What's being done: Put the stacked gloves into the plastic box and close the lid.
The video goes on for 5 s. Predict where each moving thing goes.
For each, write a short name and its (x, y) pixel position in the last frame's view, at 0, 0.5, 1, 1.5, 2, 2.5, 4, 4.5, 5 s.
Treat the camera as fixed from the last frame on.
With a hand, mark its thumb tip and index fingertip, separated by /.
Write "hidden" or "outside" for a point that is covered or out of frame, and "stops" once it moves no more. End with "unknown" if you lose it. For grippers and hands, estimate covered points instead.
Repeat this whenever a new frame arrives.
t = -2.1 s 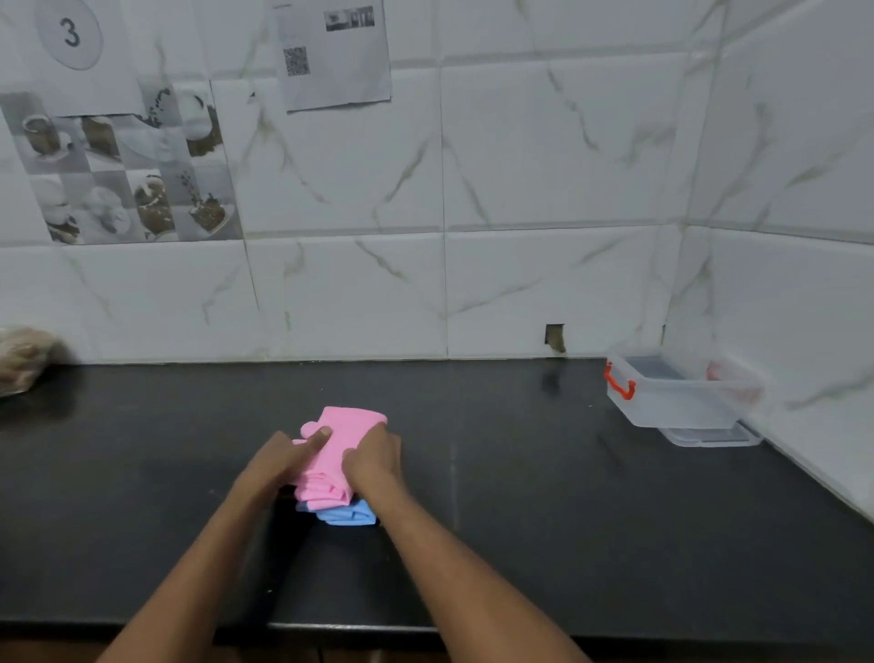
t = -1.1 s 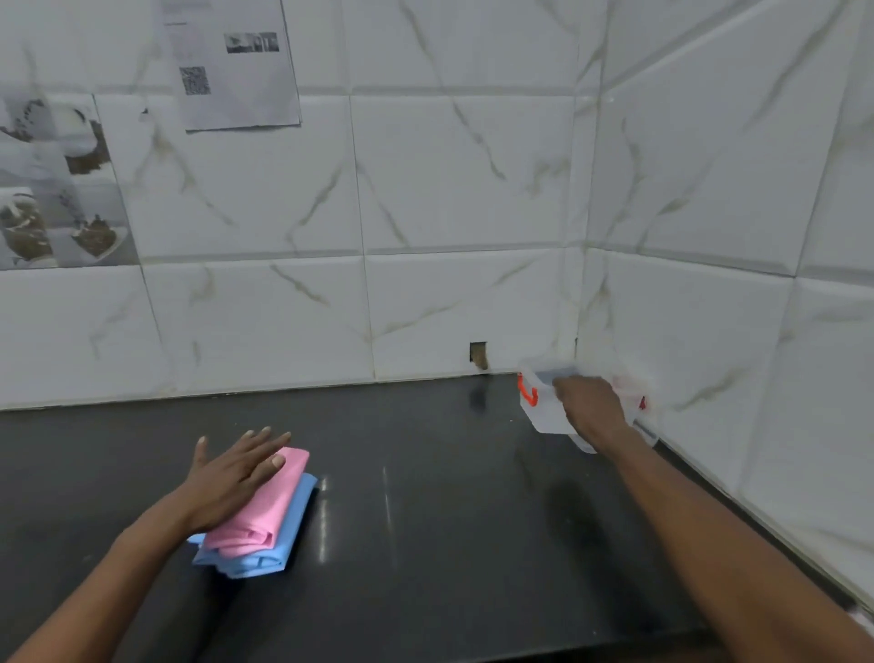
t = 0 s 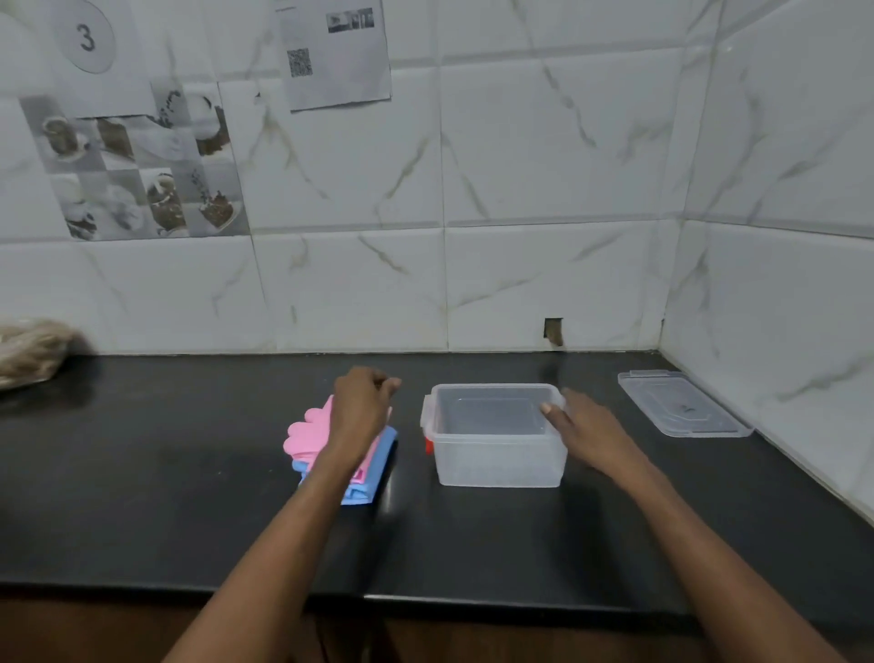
pink rubber gloves: (317, 437) (315, 430) (340, 368) (508, 354) (507, 421) (508, 436) (503, 452) stops
blue rubber gloves: (366, 473) (366, 473) (366, 473) (366, 473) (366, 473) (366, 473) (366, 473) (366, 473) (338, 460)
left hand: (394, 383)/(389, 402) (371, 462)/(350, 448) (311, 392)/(310, 395) (457, 387)/(485, 356) (469, 430)/(495, 433) (455, 437)/(476, 425) (429, 405)/(430, 406) (430, 406)/(431, 408) (357, 430)/(319, 437)
right hand: (545, 406)/(557, 401) (418, 416)/(403, 416) (403, 350)/(359, 397) (504, 356)/(507, 340) (508, 429)/(511, 411) (529, 430)/(520, 426) (510, 406)/(501, 391) (497, 437)/(499, 416) (495, 368)/(485, 366)

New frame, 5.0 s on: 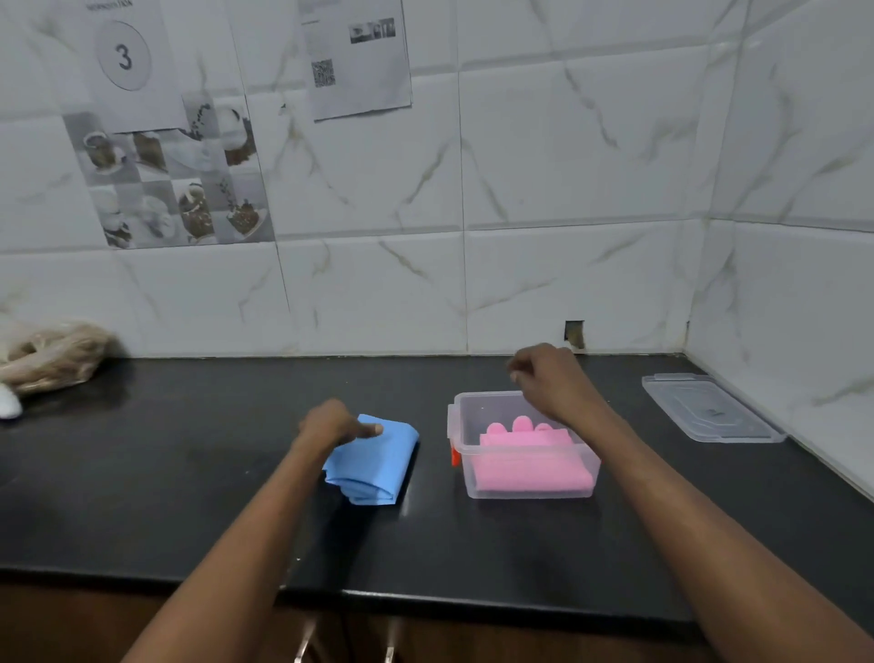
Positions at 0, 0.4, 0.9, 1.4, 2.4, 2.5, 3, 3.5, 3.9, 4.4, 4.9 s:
blue rubber gloves: (373, 459) (371, 461) (373, 459) (413, 376) (517, 357) (524, 346) (539, 374) (526, 423) (525, 428) (537, 436) (533, 436)
left hand: (382, 431)/(345, 438) (381, 464)/(352, 465) (381, 465)/(361, 462) (424, 371)/(420, 369) (494, 354)/(492, 350) (501, 341)/(497, 336) (499, 364)/(515, 357) (474, 412)/(515, 412) (465, 405)/(500, 414) (530, 440)/(522, 420) (514, 446)/(514, 417)
right hand: (519, 371)/(509, 368) (515, 366)/(495, 366) (467, 382)/(452, 382) (413, 365)/(427, 373) (565, 332)/(567, 350) (587, 313)/(567, 361) (555, 345)/(546, 364) (559, 416)/(559, 413) (569, 414)/(567, 395) (550, 445)/(550, 426) (565, 441)/(555, 421)

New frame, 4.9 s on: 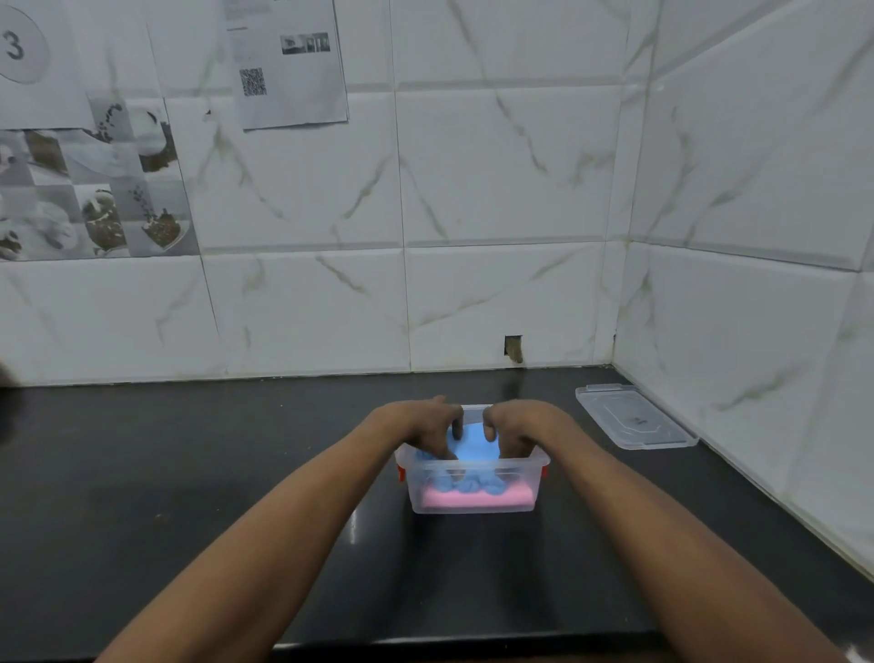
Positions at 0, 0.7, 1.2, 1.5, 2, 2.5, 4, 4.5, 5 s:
blue rubber gloves: (472, 454) (461, 451) (467, 448) (468, 449) (466, 454) (452, 462) stops
clear plastic box with red latches: (472, 463) (472, 463) (472, 463) (472, 463) (464, 463) (464, 461) (465, 465) (465, 465) (445, 467)
clear plastic lid: (634, 417) (634, 417) (634, 417) (634, 417) (634, 417) (634, 417) (482, 404) (462, 431) (442, 435)
left hand: (454, 465)/(455, 435) (423, 439)/(445, 419) (429, 456)/(446, 423) (419, 445)/(446, 421) (433, 439)/(435, 418) (406, 421)/(401, 397) (404, 385)/(407, 392) (381, 414)/(374, 423) (377, 426)/(380, 434)
right hand: (504, 456)/(495, 436) (495, 431)/(493, 426) (505, 449)/(501, 439) (503, 444)/(485, 427) (497, 433)/(476, 410) (556, 387)/(547, 384) (541, 367)/(534, 376) (518, 401)/(518, 407) (508, 401)/(503, 413)

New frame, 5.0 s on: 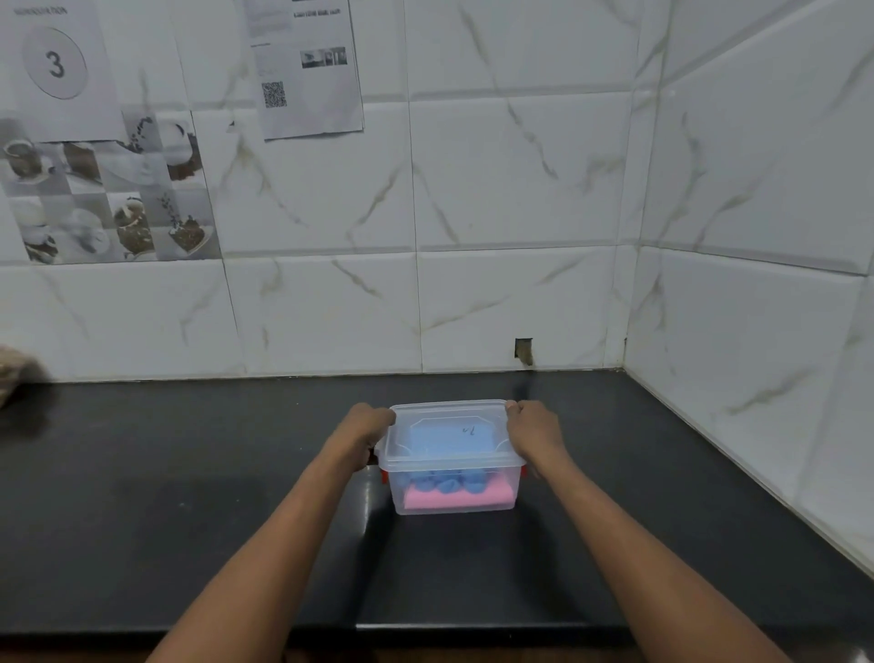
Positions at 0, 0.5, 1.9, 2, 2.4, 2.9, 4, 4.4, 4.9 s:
left hand: (388, 424)/(391, 432) (394, 409)/(396, 409) (486, 471)/(462, 402) (487, 472)/(463, 401) (488, 467)/(462, 402) (380, 417)/(363, 415) (387, 437)/(379, 416) (381, 426)/(355, 406) (413, 471)/(403, 437)
right hand: (516, 402)/(511, 413) (508, 408)/(494, 397) (507, 428)/(521, 432) (510, 428)/(521, 431) (515, 428)/(517, 433) (456, 416)/(451, 411) (456, 416)/(450, 406) (459, 402)/(453, 389) (499, 469)/(497, 436)

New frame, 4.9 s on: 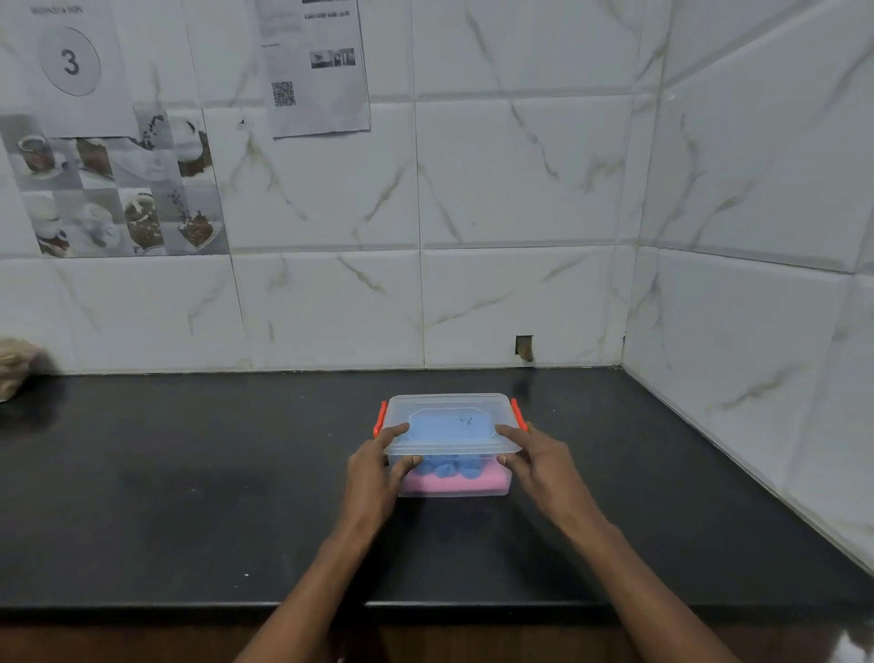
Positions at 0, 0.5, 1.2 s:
clear plastic box with red latches: (452, 451) (453, 406) (452, 370)
clear plastic lid: (451, 422) (453, 384) (452, 351)
left hand: (418, 458)/(408, 426) (406, 420)/(418, 393) (419, 373)/(425, 355)
right hand: (501, 458)/(498, 427) (497, 408)/(494, 385) (491, 369)/(485, 353)

